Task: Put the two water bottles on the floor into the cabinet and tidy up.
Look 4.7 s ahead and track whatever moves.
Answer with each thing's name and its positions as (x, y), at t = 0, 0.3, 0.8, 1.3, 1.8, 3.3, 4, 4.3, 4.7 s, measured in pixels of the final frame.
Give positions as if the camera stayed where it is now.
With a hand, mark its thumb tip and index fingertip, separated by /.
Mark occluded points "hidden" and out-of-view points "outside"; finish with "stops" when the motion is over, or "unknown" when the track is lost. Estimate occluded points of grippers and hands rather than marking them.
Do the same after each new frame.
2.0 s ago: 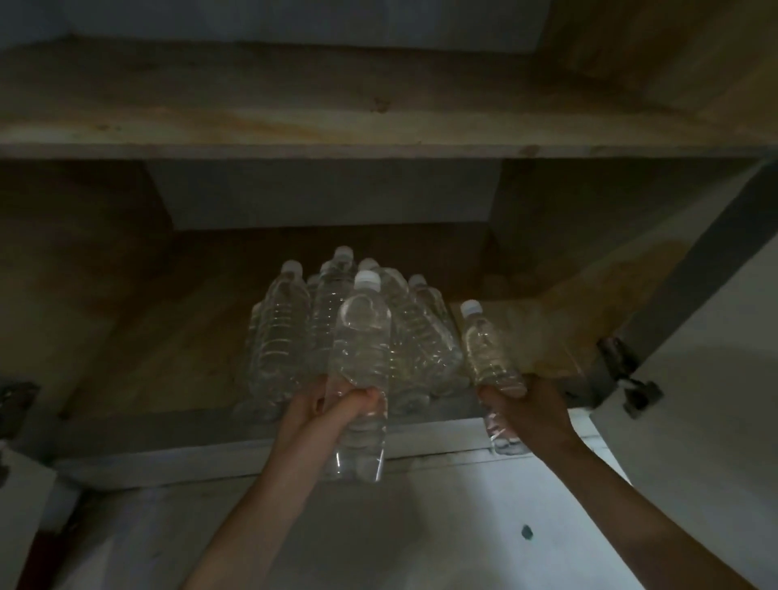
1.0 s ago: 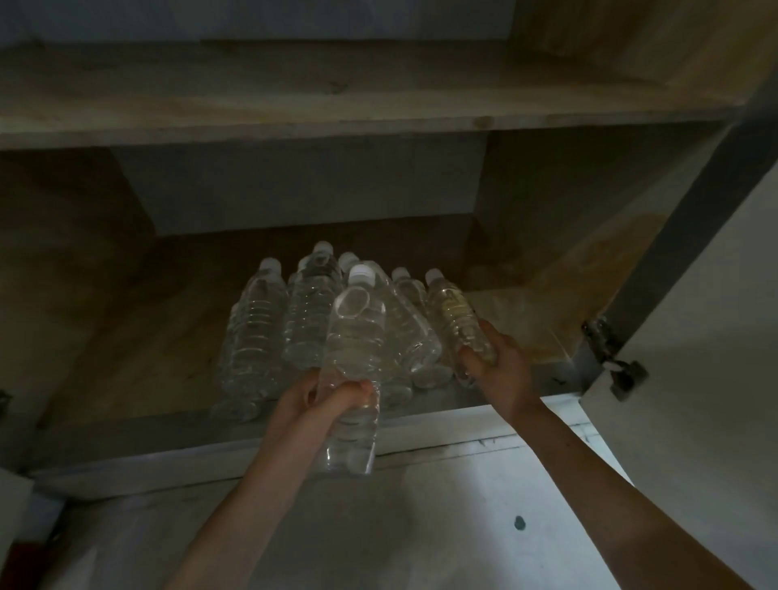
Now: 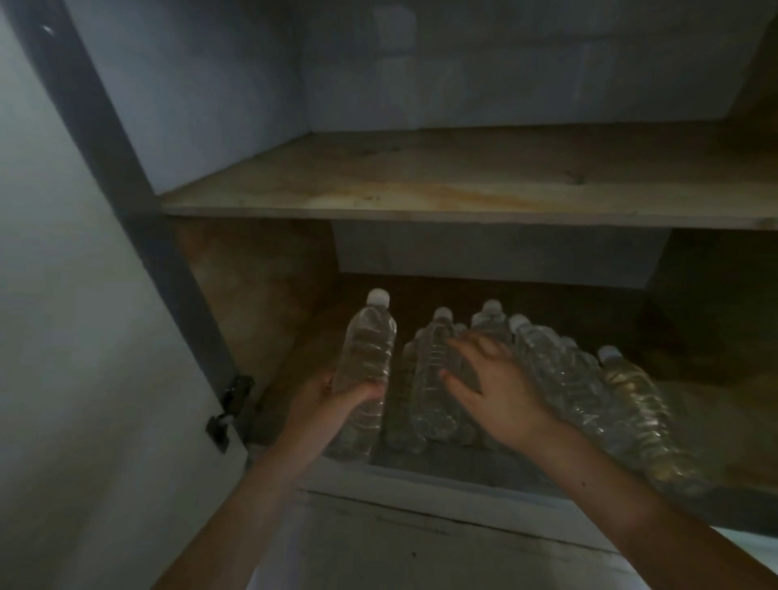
clear water bottle with white cap: (363, 375) (360, 394) (366, 386) (375, 374) (374, 375) (377, 374) (376, 376) (377, 373) (376, 368)
left hand: (390, 381)/(373, 375) (383, 396)/(358, 393) (375, 395)/(372, 397) (381, 382)/(376, 368) (385, 398)/(383, 375) (437, 400)/(434, 355) (406, 436)/(390, 383) (406, 425)/(393, 383) (415, 420)/(396, 366)
right hand: (443, 369)/(444, 332) (424, 381)/(424, 352) (421, 381)/(424, 354) (423, 383)/(425, 358) (442, 393)/(444, 354) (488, 404)/(483, 363) (438, 406)/(428, 362) (438, 405)/(429, 364) (447, 414)/(444, 357)

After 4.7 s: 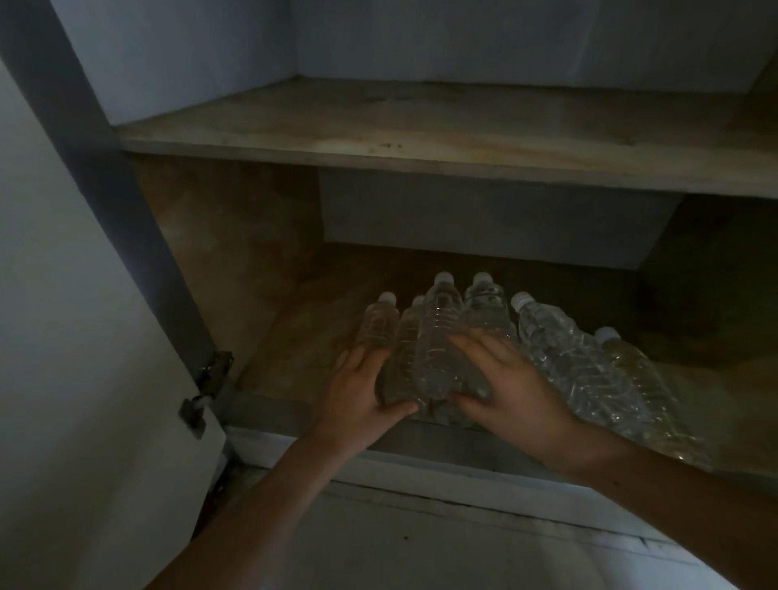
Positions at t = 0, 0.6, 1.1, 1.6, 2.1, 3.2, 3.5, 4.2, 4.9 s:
clear water bottle with white cap: (577, 364) (577, 364) (577, 364) (577, 364) (556, 377) (545, 368) (538, 361) (539, 352) (541, 347)
left hand: (417, 403)/(395, 345) (440, 378)/(437, 327) (463, 416)/(452, 334) (465, 413)/(451, 334) (534, 388)/(513, 334) (550, 401)/(551, 337) (548, 399)/(546, 341) (565, 406)/(560, 338) (570, 402)/(564, 341)
right hand: (453, 398)/(450, 336) (488, 381)/(487, 338) (498, 421)/(495, 353) (501, 417)/(496, 345) (568, 390)/(582, 335) (561, 456)/(560, 378) (550, 442)/(549, 367) (584, 414)/(581, 358) (643, 415)/(650, 377)

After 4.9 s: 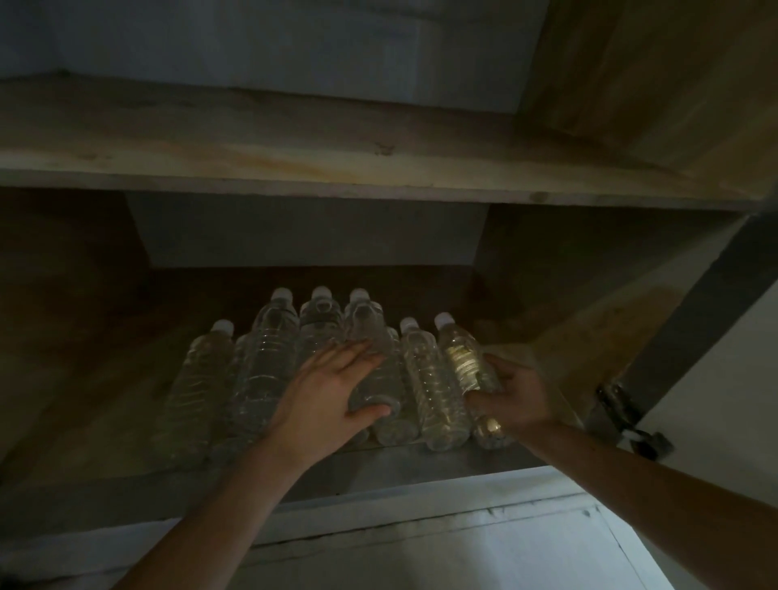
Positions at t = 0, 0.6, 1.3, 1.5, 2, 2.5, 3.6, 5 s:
clear water bottle with white cap: (470, 378) (410, 352) (413, 351) (413, 351) (414, 352) (410, 351) (408, 349) (429, 334)
left hand: (393, 406)/(386, 346) (391, 405)/(382, 350) (410, 399)/(407, 347) (411, 398)/(415, 348) (411, 398)/(415, 348) (383, 404)/(377, 349) (316, 410)/(304, 339) (261, 513)/(269, 469)
right hand: (466, 399)/(470, 363) (400, 368)/(401, 341) (419, 409)/(420, 345) (429, 431)/(430, 368) (416, 421)/(422, 356) (392, 416)/(394, 340) (334, 412)/(330, 351) (369, 479)/(371, 437)

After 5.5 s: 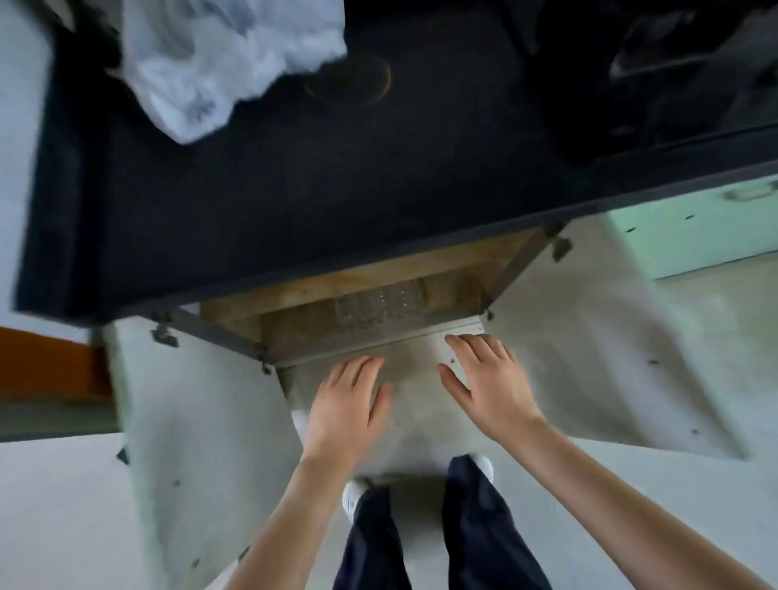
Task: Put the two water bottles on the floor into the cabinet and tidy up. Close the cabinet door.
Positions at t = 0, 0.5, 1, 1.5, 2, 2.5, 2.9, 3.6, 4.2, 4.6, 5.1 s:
pale green cabinet door: (602, 341) (602, 341) (602, 341) (620, 342) (554, 336) (494, 319) (457, 286) (441, 274) (438, 285) stops
left hand: (384, 381)/(378, 363) (459, 392)/(461, 296) (615, 229)/(604, 191) (538, 229)/(553, 200) (494, 221)/(518, 207) (454, 220)/(479, 212) (453, 220)/(481, 210) (451, 224)/(476, 207) (448, 176)/(465, 170) (341, 95)/(351, 85) (201, 266)/(180, 261)
right hand: (444, 364)/(453, 346) (624, 405)/(648, 319) (711, 316)/(748, 286) (664, 319)/(658, 303) (587, 326)/(598, 313) (491, 327)/(537, 292) (446, 272)/(504, 254) (427, 248)/(487, 235) (484, 210)/(511, 189) (410, 109)/(428, 96) (288, 203)/(277, 192)

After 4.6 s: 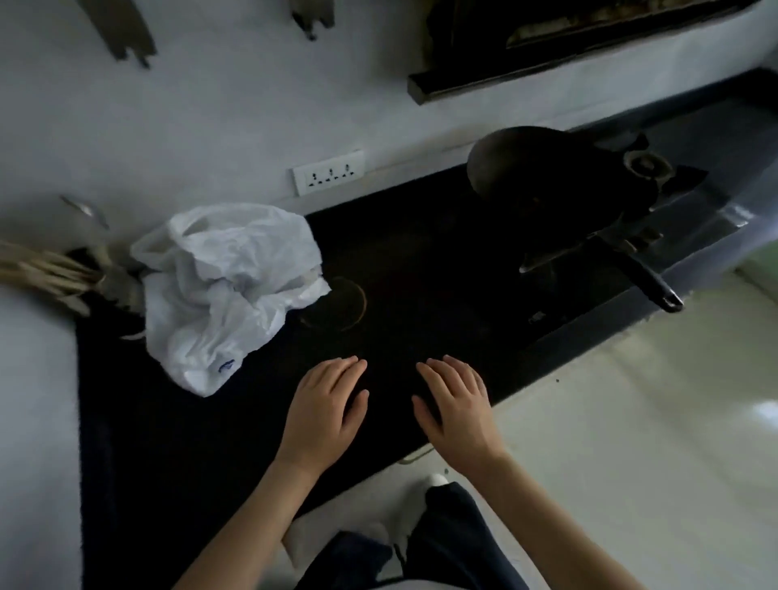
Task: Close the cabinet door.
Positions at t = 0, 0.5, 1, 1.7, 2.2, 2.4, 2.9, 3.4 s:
pale green cabinet door: (315, 554) (315, 554) (315, 554) outside (306, 564) (305, 542) (306, 528) (292, 532)
left hand: (364, 391)/(363, 366) (288, 573)/(258, 558) outside outside (374, 555)/(327, 568) (374, 521)/(324, 541) (365, 487)/(319, 509) (353, 509)/(320, 511)
right hand: (417, 395)/(421, 368) (339, 483)/(318, 458) outside (315, 517)/(276, 504) (375, 470)/(338, 466) (376, 468)/(339, 465) (375, 466)/(338, 464) (363, 470)/(338, 465)

